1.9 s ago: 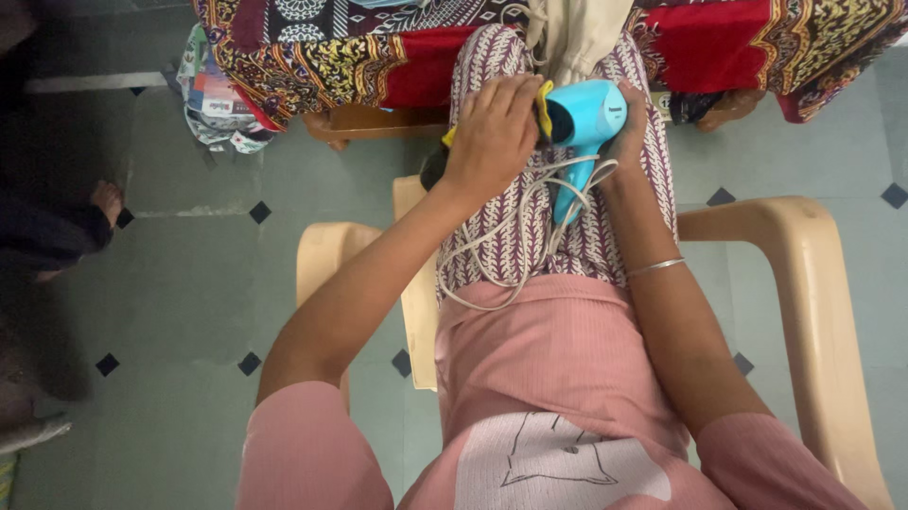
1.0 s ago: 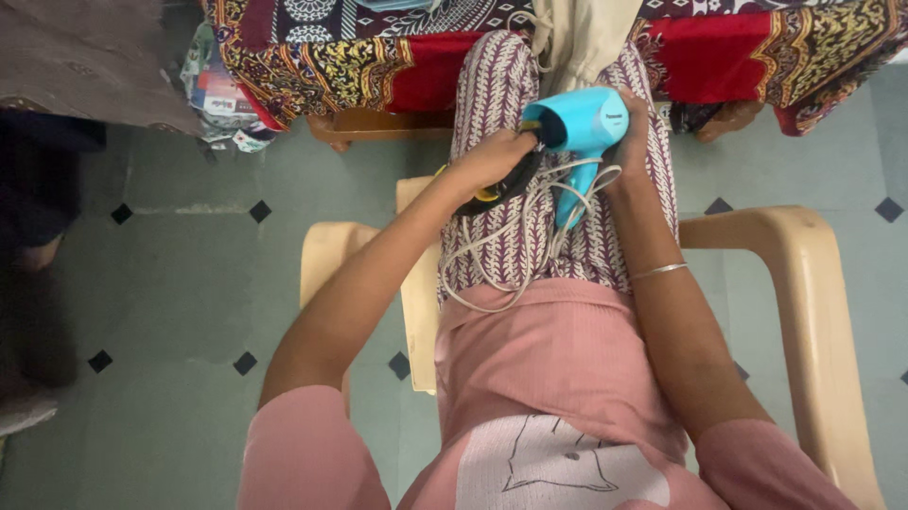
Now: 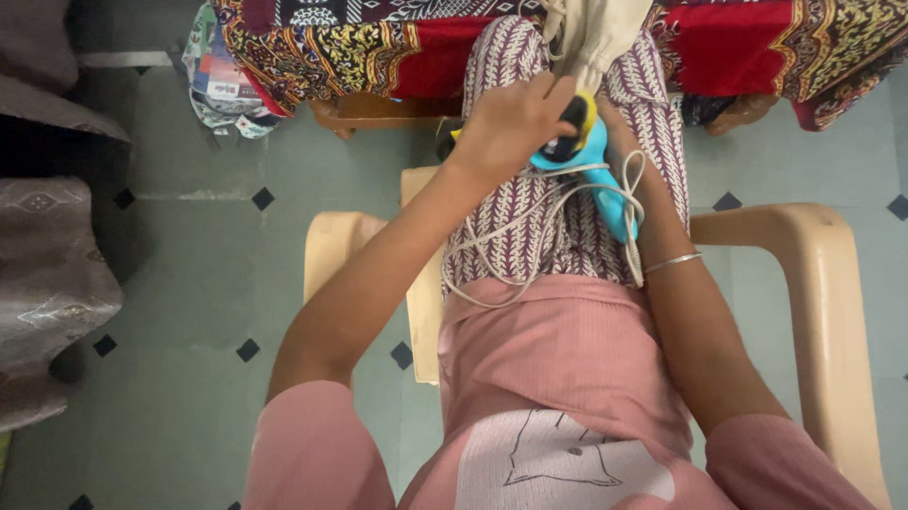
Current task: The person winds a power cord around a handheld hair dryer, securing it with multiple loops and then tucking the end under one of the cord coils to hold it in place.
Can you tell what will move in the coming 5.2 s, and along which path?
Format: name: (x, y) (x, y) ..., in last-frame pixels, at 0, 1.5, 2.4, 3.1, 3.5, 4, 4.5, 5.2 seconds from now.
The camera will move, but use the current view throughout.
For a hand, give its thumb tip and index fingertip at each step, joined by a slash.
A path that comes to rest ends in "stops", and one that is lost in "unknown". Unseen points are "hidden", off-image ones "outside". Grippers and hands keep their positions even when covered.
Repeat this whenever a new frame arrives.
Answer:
blue hair dryer with white cord: (587, 150) (574, 145) (556, 135) (581, 163) (575, 156) (579, 162) (575, 155) (556, 148)
black and yellow sock: (556, 125) (525, 130) (494, 115) (534, 136) (530, 109) (537, 124) (534, 112) (479, 160)
left hand: (573, 131)/(560, 98) (518, 118)/(522, 108) (494, 118)/(486, 105) (542, 132)/(539, 111) (527, 118)/(536, 90) (544, 139)/(534, 111) (530, 123)/(527, 107) (500, 152)/(499, 128)
right hand: (598, 95)/(569, 107) (578, 105)/(553, 120) (581, 99)/(563, 110) (564, 132)/(553, 138) (560, 139)/(548, 139) (558, 145)/(544, 138) (559, 135)/(547, 137) (584, 102)/(569, 114)

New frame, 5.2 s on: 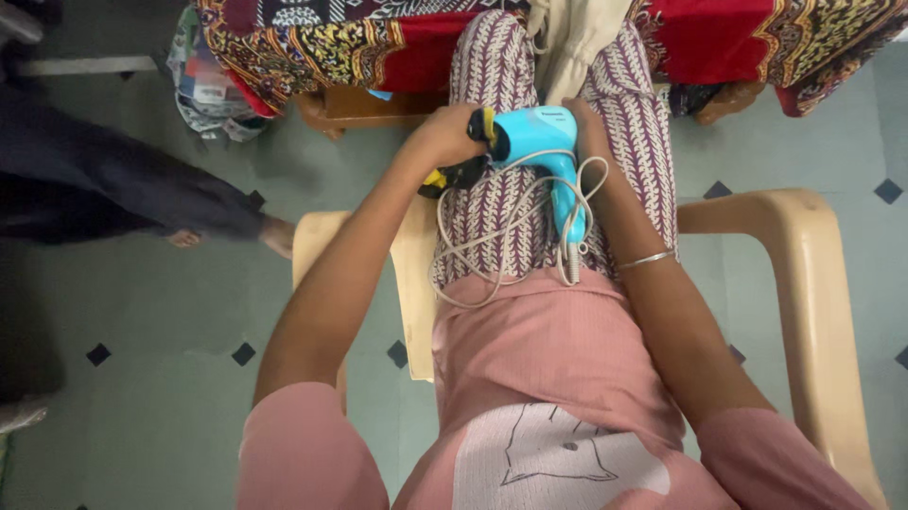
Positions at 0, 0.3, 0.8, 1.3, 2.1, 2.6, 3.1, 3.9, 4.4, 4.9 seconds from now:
black and yellow sock: (467, 159) (470, 162) (472, 152) (469, 162) (480, 145) (470, 157) (483, 154) (482, 137) (470, 158) (471, 155)
left hand: (487, 150)/(486, 126) (492, 159)/(489, 127) (499, 140)/(485, 115) (487, 146)/(486, 118) (501, 115)/(493, 107) (486, 133)/(485, 104) (506, 129)/(498, 100) (483, 124)/(489, 106) (493, 148)/(491, 113) (497, 138)/(491, 105)
right hand: (569, 98)/(555, 110) (573, 99)/(558, 110) (568, 93)/(548, 107) (573, 96)/(556, 117) (584, 91)/(565, 106) (580, 96)/(559, 106) (583, 98)/(559, 109) stops

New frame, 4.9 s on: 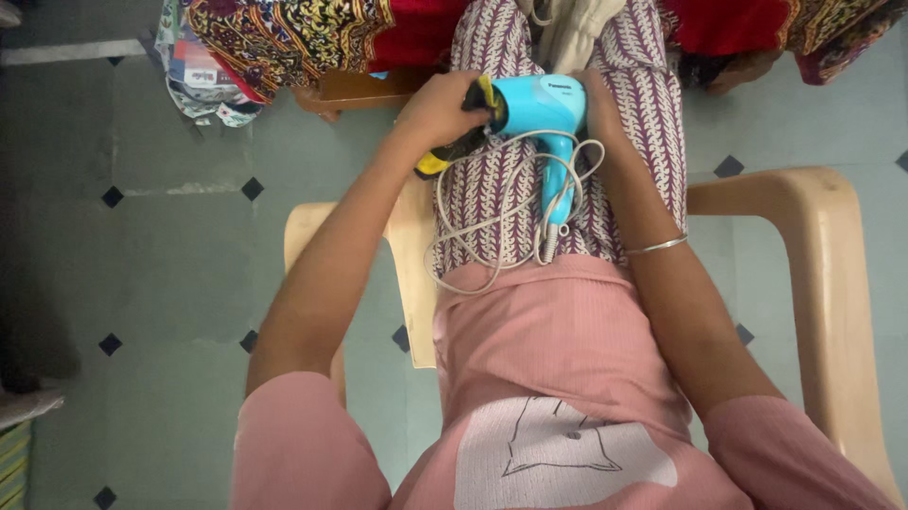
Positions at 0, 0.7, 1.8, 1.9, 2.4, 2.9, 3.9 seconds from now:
blue hair dryer with white cord: (546, 113) (559, 78) (597, 96) (590, 83) (542, 104) (561, 84) (572, 90)
black and yellow sock: (464, 136) (472, 101) (472, 93) (496, 104) (499, 77) (501, 150) (508, 143)
left hand: (489, 118)/(482, 82) (473, 75)/(481, 44) (538, 102)/(551, 67) (563, 120)/(574, 88) (520, 89)/(503, 64) (552, 139)/(584, 102) (531, 121)/(569, 69)
right hand: (584, 72)/(560, 82) (631, 47)/(567, 53) (564, 147)/(632, 74) (562, 139)/(622, 61) (522, 160)/(557, 75) (546, 109)/(586, 54) (547, 125)/(598, 48)

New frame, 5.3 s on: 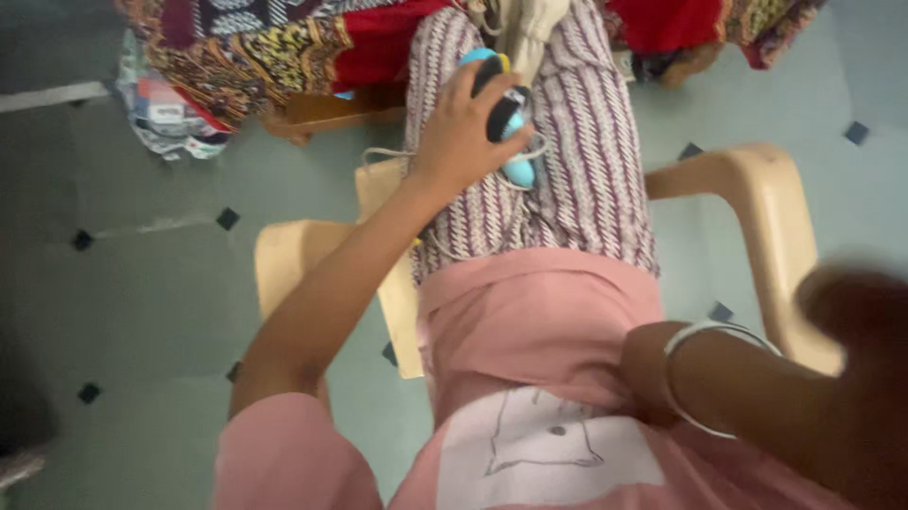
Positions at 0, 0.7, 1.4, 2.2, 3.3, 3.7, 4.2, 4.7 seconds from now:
blue hair dryer with white cord: (502, 116) (506, 119) (507, 126) (509, 121) (514, 131) (502, 141) (523, 145) (519, 194)
black and yellow sock: (490, 113) (482, 119) (483, 124) (485, 117) (493, 130) (489, 141) (475, 197) (493, 167)
left hand: (527, 131)/(514, 78) (527, 131)/(514, 76) (528, 134)/(510, 82) (527, 129)/(511, 80) (538, 138)/(521, 88) (529, 154)/(514, 102) (572, 221)/(584, 185) (530, 162)/(531, 147)
right hand: (823, 363)/outside (787, 347)/outside (811, 363)/outside (771, 330)/outside unknown

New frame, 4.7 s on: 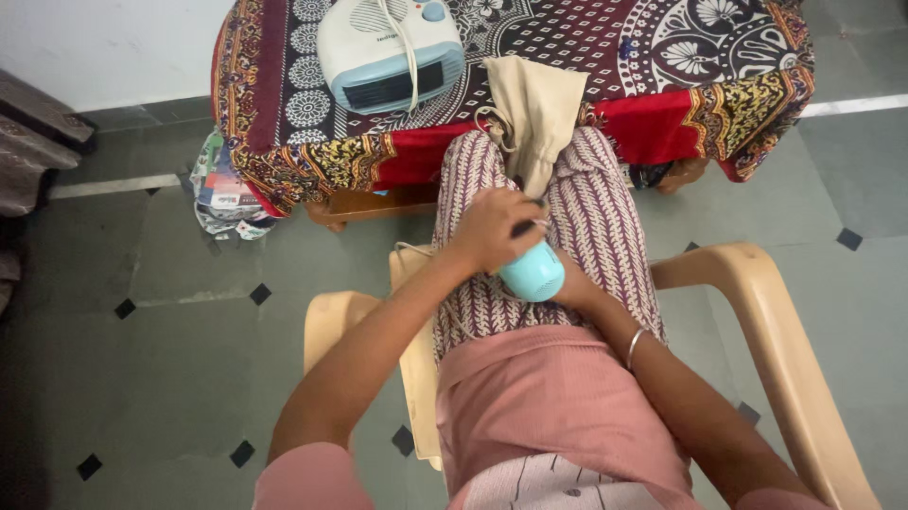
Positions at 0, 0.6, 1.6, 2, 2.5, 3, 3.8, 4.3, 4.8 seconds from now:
blue hair dryer with white cord: (529, 261) (515, 240) (511, 240) (537, 253) (528, 259) (515, 232) (526, 238) (524, 239) (523, 247)
black and yellow sock: (508, 235) (494, 263) (492, 267) (494, 235) (473, 249) (487, 265) (486, 243) (460, 261) (452, 266)
left hand: (540, 232)/(540, 220) (574, 283)/(570, 261) (575, 285)/(572, 256) (537, 228)/(545, 213) (517, 207)/(513, 199) (573, 277)/(575, 254) (543, 235)/(548, 215) (507, 187)/(505, 181) (499, 186)/(484, 206)
right hand: (521, 285)/(515, 258) (535, 288)/(522, 264) (540, 279)/(523, 255) (526, 276)/(519, 249) (528, 281)/(519, 250) (549, 273)/(532, 248) (526, 266)/(521, 238) (521, 277)/(513, 249) (520, 285)/(520, 238)

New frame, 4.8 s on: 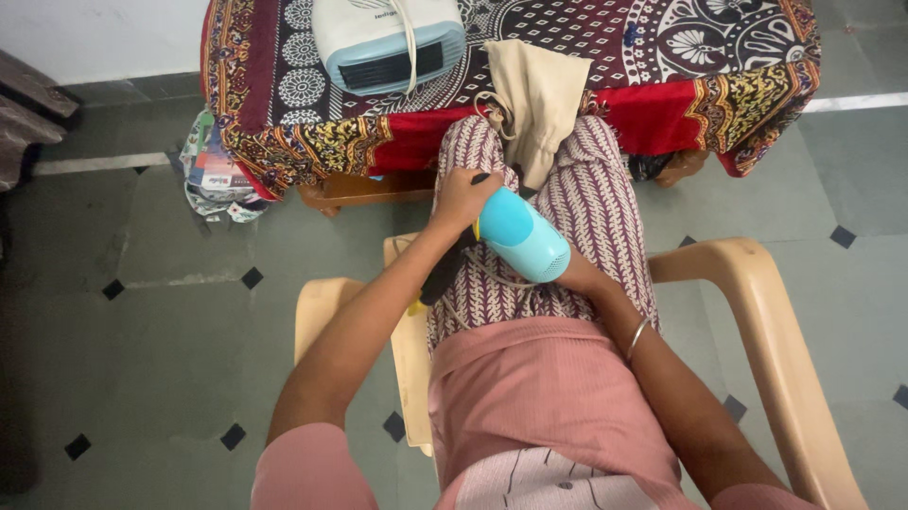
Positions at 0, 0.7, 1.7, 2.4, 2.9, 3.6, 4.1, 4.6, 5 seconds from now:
blue hair dryer with white cord: (524, 237) (535, 247) (503, 239) (525, 201) (534, 219) (582, 221) (584, 216) (601, 214) (635, 203)
black and yellow sock: (451, 255) (487, 203) (453, 220) (482, 234) (478, 233) (514, 223) (498, 198) (408, 179) (413, 311)
left hand: (500, 174)/(484, 195) (528, 179)/(505, 197) (526, 176)/(502, 177) (561, 236)/(574, 209) (550, 216)/(503, 169) (530, 239)/(561, 197) (484, 183)/(512, 151) (397, 144)/(412, 121) (428, 264)/(421, 249)
right hand: (519, 275)/(520, 228) (534, 258)/(564, 196) (512, 249)/(481, 230) (556, 206)/(530, 189) (560, 195)/(523, 197) (610, 187)/(602, 180) (625, 184)/(605, 172) (660, 184)/(619, 170) (697, 191)/(653, 174)

